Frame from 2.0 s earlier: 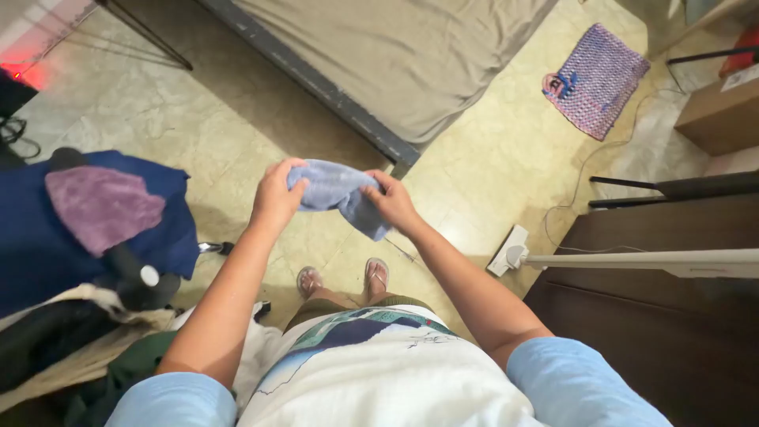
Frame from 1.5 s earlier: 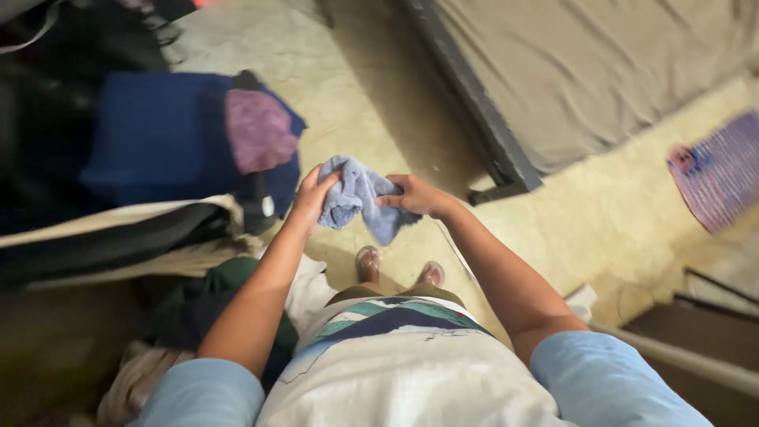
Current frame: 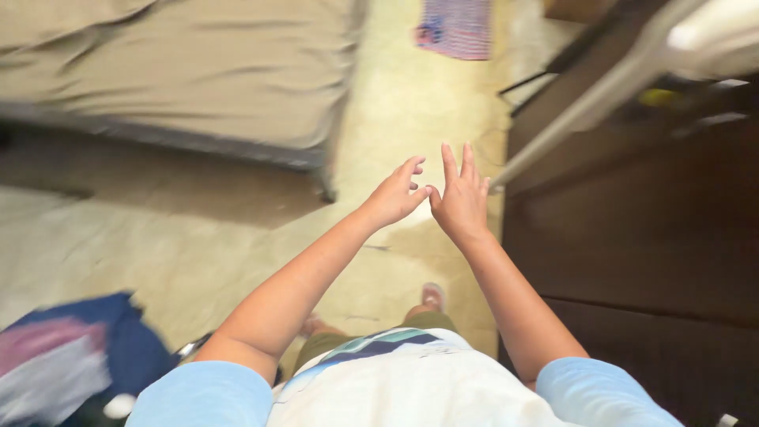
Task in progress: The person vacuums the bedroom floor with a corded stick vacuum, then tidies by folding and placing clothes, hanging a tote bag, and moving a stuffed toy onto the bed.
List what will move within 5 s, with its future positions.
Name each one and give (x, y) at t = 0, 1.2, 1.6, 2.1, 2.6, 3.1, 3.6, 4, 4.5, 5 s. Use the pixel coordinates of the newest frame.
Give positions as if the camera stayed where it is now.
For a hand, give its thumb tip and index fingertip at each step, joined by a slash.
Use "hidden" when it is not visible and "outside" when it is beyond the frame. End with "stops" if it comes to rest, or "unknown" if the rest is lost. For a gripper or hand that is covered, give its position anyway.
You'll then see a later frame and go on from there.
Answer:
white corded stick vacuum: (670, 47) (665, 101) (533, 206) (465, 296) (426, 295) (409, 266) (281, 257) (179, 245) (0, 215) outside
left hand: (428, 190)/(419, 157) (606, 42)/(594, 32) (483, 126)/(470, 114) (423, 218)/(405, 205) (376, 246)/(364, 236) (382, 263)/(369, 243) (301, 270)/(282, 266) (221, 257)/(197, 253) (75, 227)/(50, 228) outside
right hand: (430, 191)/(447, 145) (652, 48)/(628, 34) (512, 136)/(504, 121) (427, 245)/(429, 208) (394, 282)/(392, 264) (409, 260)/(403, 265) (310, 290)/(306, 279) (184, 261)/(183, 256) (18, 222)/(25, 220) outside

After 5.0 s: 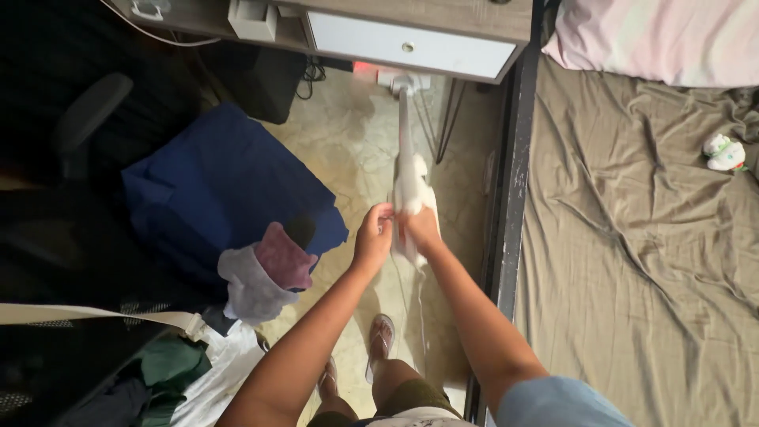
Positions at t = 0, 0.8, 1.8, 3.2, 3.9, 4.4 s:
white corded stick vacuum: (412, 184) (362, 160) (349, 148) (432, 148) (453, 111) (464, 157)
left hand: (386, 220)/(388, 205) (350, 219)/(348, 200) (331, 234)/(329, 213) (409, 181)/(404, 173) (429, 171)/(422, 167) (402, 176)/(396, 176)
right hand: (399, 215)/(399, 217) (346, 189)/(347, 185) (331, 169)/(334, 166) (456, 193)/(439, 185) (476, 151)/(457, 146) (491, 199)/(470, 186)

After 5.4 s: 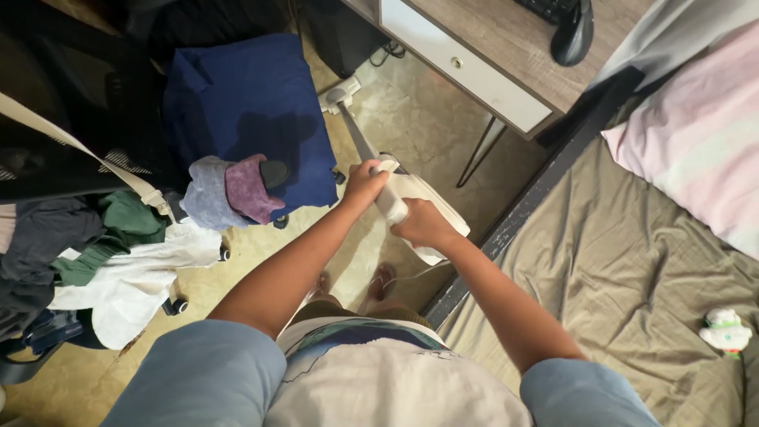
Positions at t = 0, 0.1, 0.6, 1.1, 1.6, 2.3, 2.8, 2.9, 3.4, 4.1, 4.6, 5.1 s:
white corded stick vacuum: (400, 190) (403, 196) (388, 278) (323, 274) outside outside outside outside outside outside outside outside
left hand: (386, 175)/(379, 165) (398, 175)/(390, 165) (420, 239)/(421, 228) (303, 310)/(309, 295) (259, 418)/(269, 382) outside outside outside outside outside outside outside
right hand: (396, 230)/(396, 218) (402, 232)/(403, 219) (382, 297)/(386, 292) (323, 290)/(325, 290) outside outside outside outside outside outside outside outside

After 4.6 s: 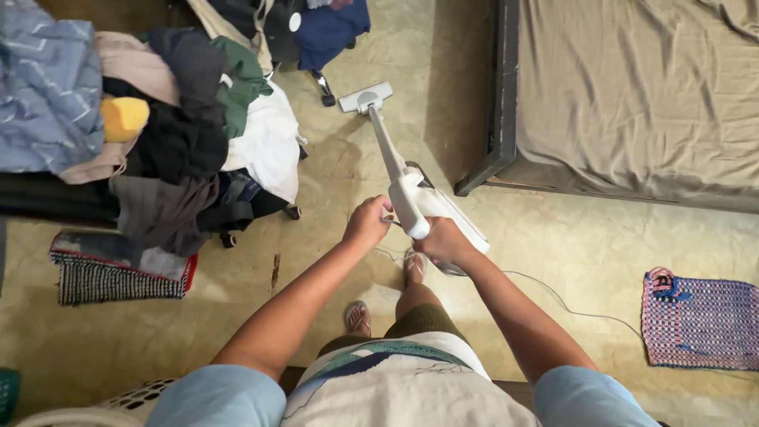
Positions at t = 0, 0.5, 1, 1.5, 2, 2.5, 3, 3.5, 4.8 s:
white corded stick vacuum: (415, 199) (414, 136) (456, 157) (548, 253) (531, 190) (630, 240) (736, 297) (610, 254) outside
left hand: (390, 218)/(387, 209) (388, 184)/(386, 177) (436, 211)/(432, 204) (493, 261)/(490, 254) (515, 239)/(512, 236) (588, 274)/(583, 267) (650, 306)/(644, 301) (662, 314)/(655, 312) outside
right hand: (416, 245)/(417, 238) (411, 161)/(413, 158) (455, 184)/(456, 181) (569, 287)/(566, 284) (543, 211)/(533, 202) (650, 263)/(641, 259) outside/(755, 306) (626, 261)/(616, 260) outside

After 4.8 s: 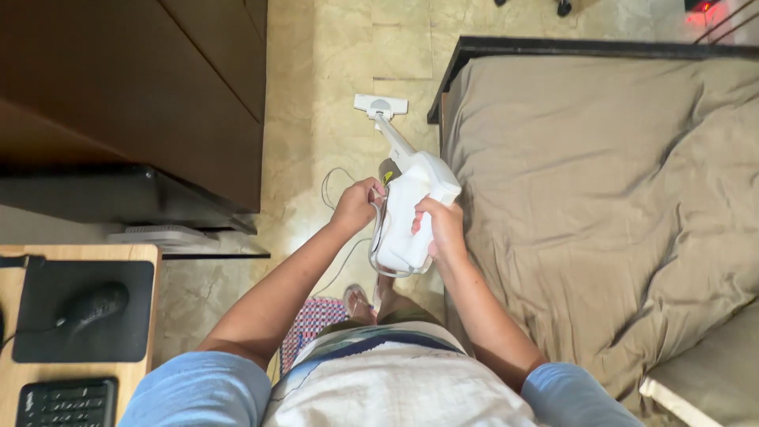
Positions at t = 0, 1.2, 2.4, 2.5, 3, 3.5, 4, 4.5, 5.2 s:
white corded stick vacuum: (412, 190) (462, 257) (345, 336) (338, 314) (344, 149) (346, 41) outside outside outside
left hand: (379, 201)/(380, 195) (420, 276)/(419, 269) (345, 318)/(348, 304) (335, 300)/(335, 287) (320, 160)/(319, 153) (307, 55)/(305, 49) outside outside outside
right hand: (420, 205)/(420, 203) (496, 277)/(497, 276) (350, 378)/(351, 366) (335, 339)/(337, 329) (368, 154)/(367, 156) (359, 47)/(359, 44) outside outside outside

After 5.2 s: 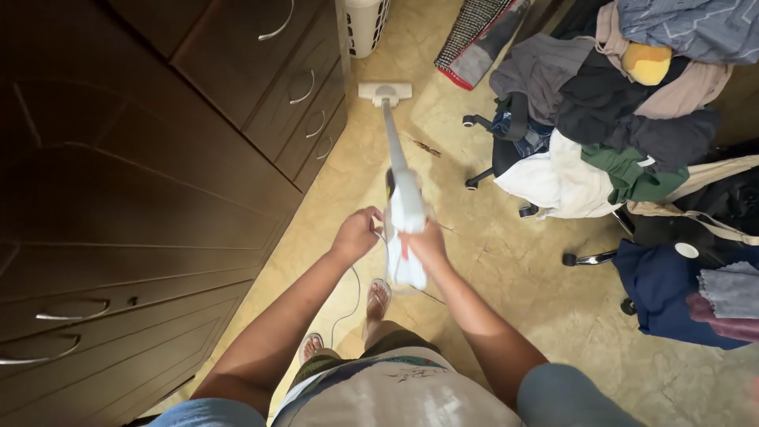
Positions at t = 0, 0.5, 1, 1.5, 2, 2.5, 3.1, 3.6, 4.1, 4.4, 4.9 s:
white corded stick vacuum: (406, 208) (369, 203) (353, 289) (312, 393) (304, 392) outside outside outside outside outside (368, 392)
left hand: (380, 230)/(379, 220) (348, 264)/(351, 251) (311, 350)/(315, 338) (291, 404)/(297, 388) outside outside outside outside outside outside outside/(322, 418)
right hand: (400, 234)/(403, 225) (362, 223)/(363, 216) (346, 321)/(347, 312) (296, 426)/(297, 412) (308, 405)/(313, 402) outside outside outside outside outside (350, 415)/(354, 408)

